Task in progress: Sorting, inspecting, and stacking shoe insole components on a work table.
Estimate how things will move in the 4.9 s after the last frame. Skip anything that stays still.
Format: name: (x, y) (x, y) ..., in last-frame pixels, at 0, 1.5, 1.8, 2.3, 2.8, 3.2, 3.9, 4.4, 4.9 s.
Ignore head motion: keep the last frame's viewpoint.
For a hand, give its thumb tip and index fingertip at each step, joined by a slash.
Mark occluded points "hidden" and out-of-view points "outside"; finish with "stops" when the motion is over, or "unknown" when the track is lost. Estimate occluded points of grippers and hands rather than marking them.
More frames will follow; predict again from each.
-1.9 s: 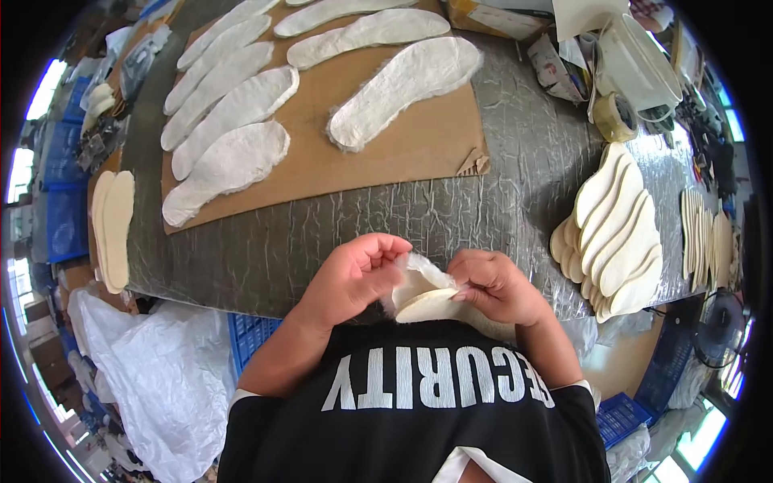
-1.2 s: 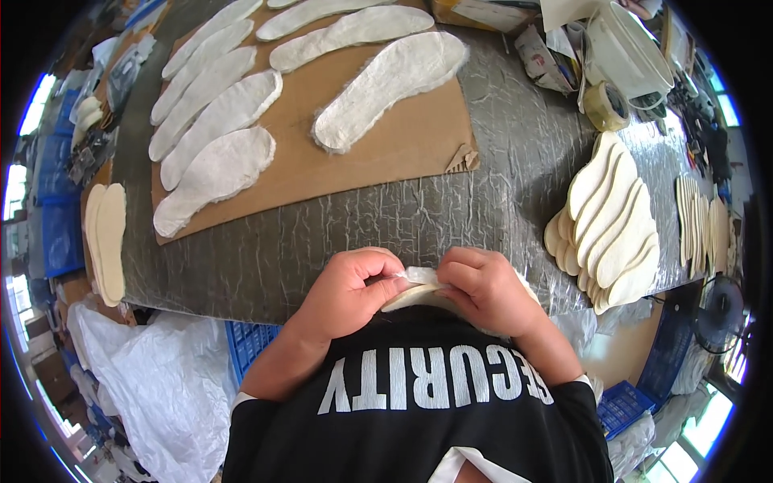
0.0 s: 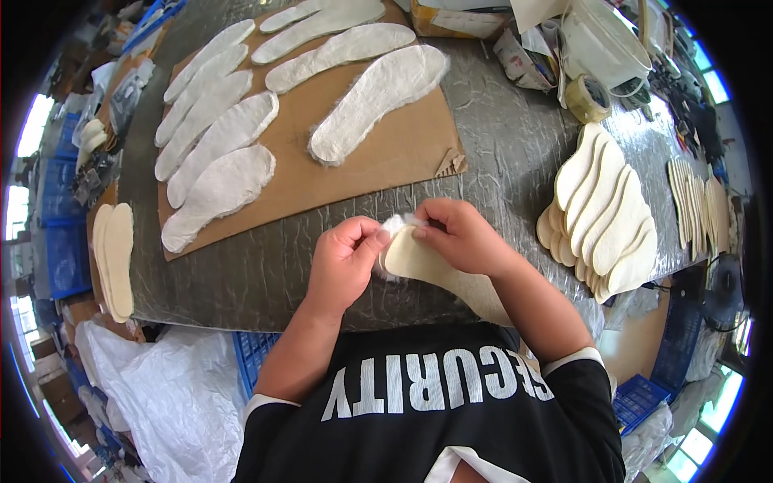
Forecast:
cream insole with white fur backing: (452, 273) (436, 303) (428, 262) (428, 255) (425, 252) (425, 253) stops
left hand: (388, 235)/(390, 243) (377, 297)/(367, 285) (382, 286)/(379, 282) (345, 250)/(353, 256) (363, 262)/(369, 271) (359, 262)/(368, 270) (338, 247)/(346, 258) (338, 240)/(344, 252) (342, 229)/(345, 235)
right hand: (413, 234)/(417, 233) (432, 336)/(386, 259) (409, 305)/(377, 238) (408, 279)/(390, 248) (388, 277)/(384, 235) (387, 276)/(386, 235) (387, 278)/(380, 235) (388, 281)/(370, 246) (386, 284)/(366, 253)

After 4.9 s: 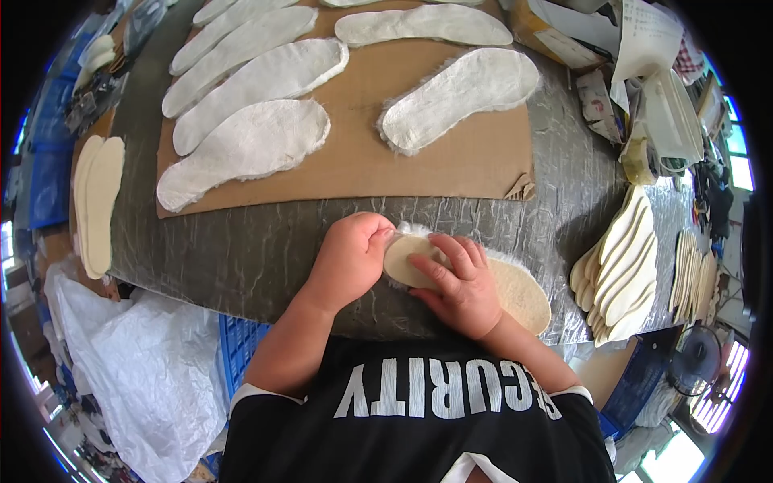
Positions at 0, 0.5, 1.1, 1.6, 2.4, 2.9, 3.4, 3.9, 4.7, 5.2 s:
cream insole with white fur backing: (469, 277) (470, 279) (464, 278) (480, 284) (525, 375) (258, 336) (112, 180) (114, 170) (138, 162) (138, 181)
cream felt insole: hidden hidden hidden hidden hidden hidden hidden hidden (638, 325) (626, 307)
left hand: (391, 226)/(389, 232) (395, 235)/(394, 240) (395, 308)/(403, 273) (363, 243)/(366, 236) (407, 331)/(441, 327) (185, 300)/(178, 284) (106, 239)/(100, 244) (115, 212)/(94, 204) (123, 184)/(116, 157) (589, 306)/(601, 309)
right hand: (419, 293)/(413, 260) (416, 299)/(410, 274) (414, 297)/(407, 268) (429, 282)/(438, 234) (440, 331)/(469, 284) (411, 264)/(398, 234) (476, 259)/(471, 245) (496, 266)/(491, 261) (603, 263)/(615, 261) (597, 304)/(608, 315)

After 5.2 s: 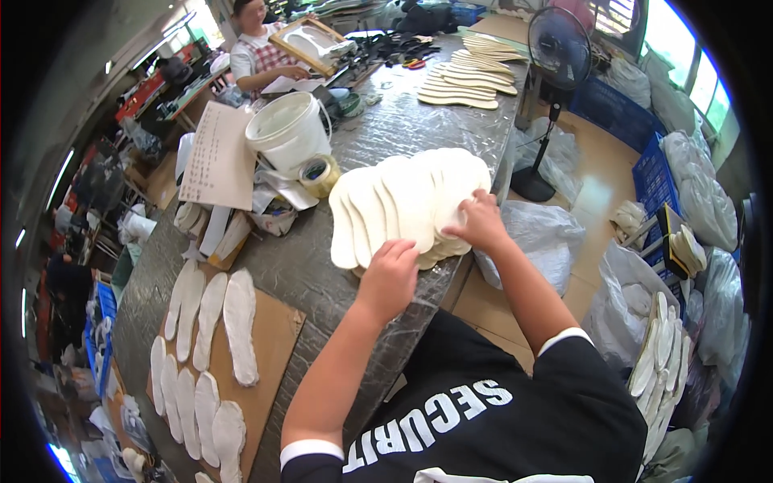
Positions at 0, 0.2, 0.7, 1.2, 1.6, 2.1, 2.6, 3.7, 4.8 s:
cream felt insole: (457, 193) (459, 192) (529, 80) (384, 323) (339, 386) (339, 386) (339, 386) (365, 410) (331, 444)
white furry insole liner: (240, 326) (240, 326) (240, 326) (240, 326) (240, 326) (240, 326) (247, 319) (308, 397) (325, 386)
left hand: (411, 269)/(416, 254) (432, 252)/(438, 242) (430, 242)/(431, 235) (330, 384)/(335, 364) (284, 441)/(280, 434) (259, 424)/(256, 423) (248, 352)/(235, 355) (304, 429)/(302, 425) (332, 466)/(317, 448)
right hand: (451, 229)/(473, 209) (443, 244)/(456, 222) (540, 83)/(541, 84) (378, 417)/(365, 393) (481, 200)/(469, 187) (495, 185)/(492, 184) (548, 246)/(560, 222) (400, 366)/(389, 358) (362, 352)/(357, 348)

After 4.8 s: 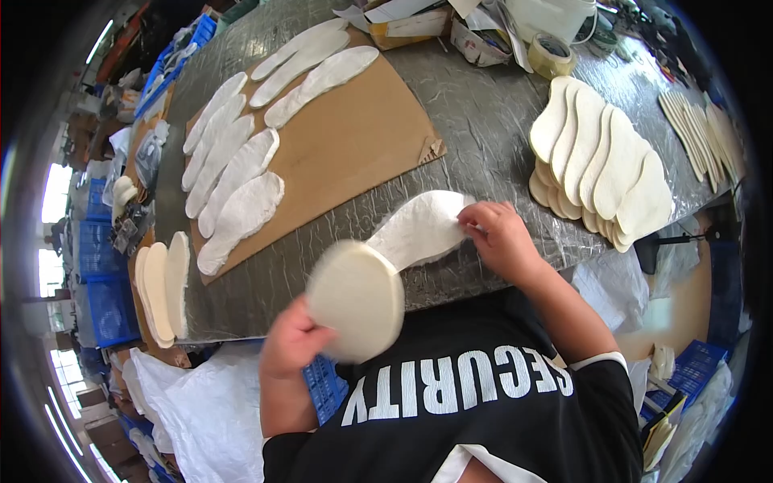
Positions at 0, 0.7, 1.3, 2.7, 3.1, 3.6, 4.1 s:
cream felt insole: (353, 302) (423, 363) (361, 256) (411, 309) (419, 340) (420, 266) (429, 257)
white furry insole liner: (405, 239) (419, 240) (446, 257) (446, 246) (449, 248) (482, 226) (501, 228)
left hand: (339, 331)/(338, 298) (369, 406)/(404, 332) (332, 277)/(367, 269) (383, 331)/(389, 269) (395, 377)/(412, 320) (393, 312)/(400, 253) (425, 291)/(423, 239)
right hand: (465, 237)/(465, 228) (469, 244)/(466, 227) (520, 231)/(525, 222) (512, 252)/(519, 245) (517, 249)/(522, 234) (544, 247)/(544, 227) (525, 272)/(511, 239)

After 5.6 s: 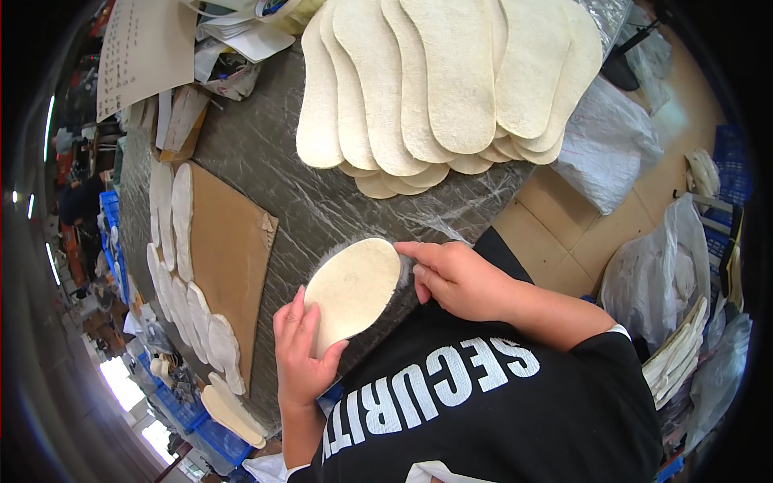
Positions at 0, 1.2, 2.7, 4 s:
cream felt insole: (348, 296) (347, 276) (356, 294) (354, 300)
white furry insole liner: (396, 275) (386, 274) (328, 274) (319, 283)
left hand: (343, 342)/(315, 305) (334, 324)/(313, 283) (375, 341)/(344, 300) (317, 338)/(309, 326)
right hand: (417, 272)/(395, 251) (411, 323)/(377, 294) (406, 309)/(356, 257) (423, 309)/(373, 239)

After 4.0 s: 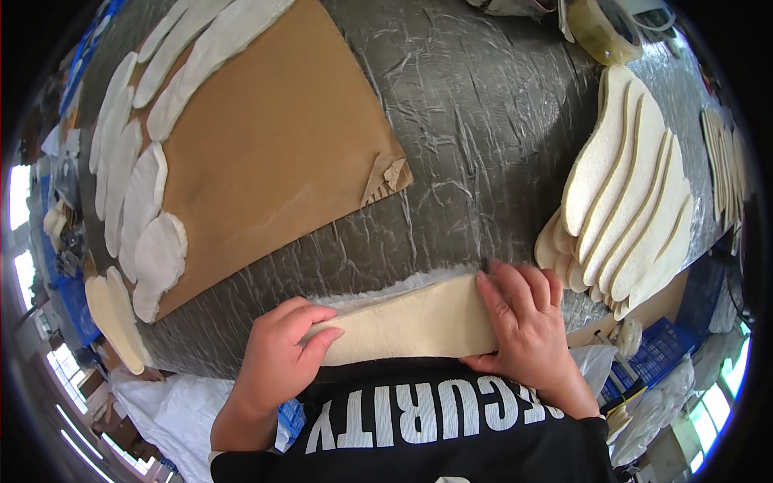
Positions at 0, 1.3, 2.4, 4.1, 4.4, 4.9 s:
cream felt insole: (417, 324) (434, 330) (418, 329) hidden (426, 310) (414, 334)
white furry insole liner: (399, 289) (375, 304) (356, 298) (347, 291) (353, 288) (375, 318)
left hand: (332, 337)/(328, 318) (336, 300)/(342, 304) (309, 283)/(334, 290) (332, 300)/(343, 307) (333, 302)/(342, 309) (325, 376)/(325, 366)
right hand: (472, 361)/(483, 281) (398, 370)/(382, 294) (381, 360)/(367, 288) unknown

